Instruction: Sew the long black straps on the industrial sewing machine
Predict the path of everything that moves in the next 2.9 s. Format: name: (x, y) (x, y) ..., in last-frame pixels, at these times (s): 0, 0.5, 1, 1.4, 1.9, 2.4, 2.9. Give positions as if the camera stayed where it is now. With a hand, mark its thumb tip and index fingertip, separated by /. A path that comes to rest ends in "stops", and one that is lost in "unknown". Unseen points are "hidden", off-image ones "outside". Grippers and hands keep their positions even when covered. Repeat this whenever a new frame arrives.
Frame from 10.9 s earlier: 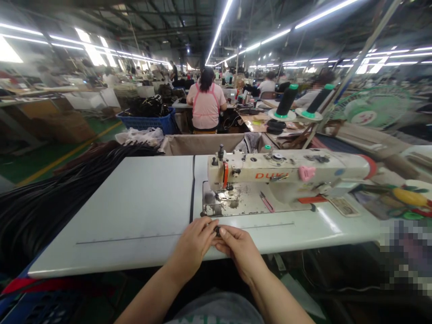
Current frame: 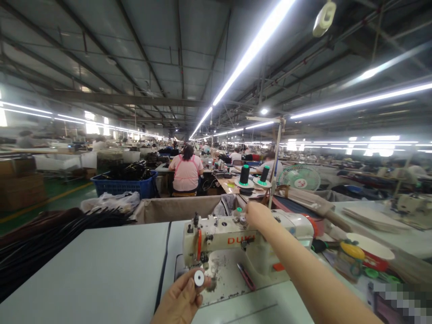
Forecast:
metal bobbin with black thread: (199, 279) (210, 268) (217, 282) (213, 286) (206, 287) stops
left hand: (192, 276)/(197, 269) (207, 264)/(212, 261) (213, 279)/(217, 278) (210, 284)/(213, 280) (206, 286)/(206, 279) unknown
right hand: (241, 215)/(245, 212) (240, 215)/(243, 214) (249, 220)/(252, 218) (240, 218)/(242, 214) (240, 214)/(239, 216) (237, 215)/(237, 215) (238, 218)/(241, 214)

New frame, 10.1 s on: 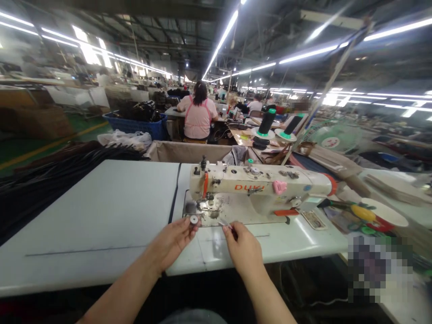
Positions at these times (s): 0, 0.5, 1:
metal bobbin with black thread: (194, 220) (187, 210) (172, 208)
pink-handled thread snips: (225, 226) (205, 248) (221, 243)
left hand: (193, 221)/(196, 219) (186, 211)/(188, 208) (170, 209)/(173, 207)
right hand: (226, 226)/(228, 234) (206, 247)/(208, 256) (210, 238)/(214, 256)

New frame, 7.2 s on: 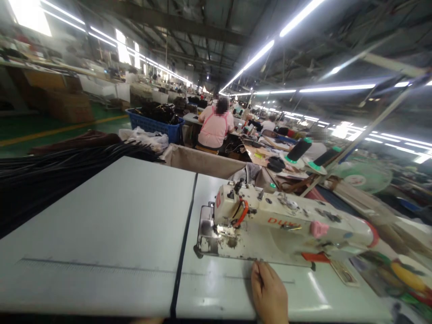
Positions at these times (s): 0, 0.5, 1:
long black strap: (184, 241) (181, 243) (179, 231)
right hand: (254, 266)/(252, 266) (256, 265)/(252, 265) (290, 279)/(283, 273)

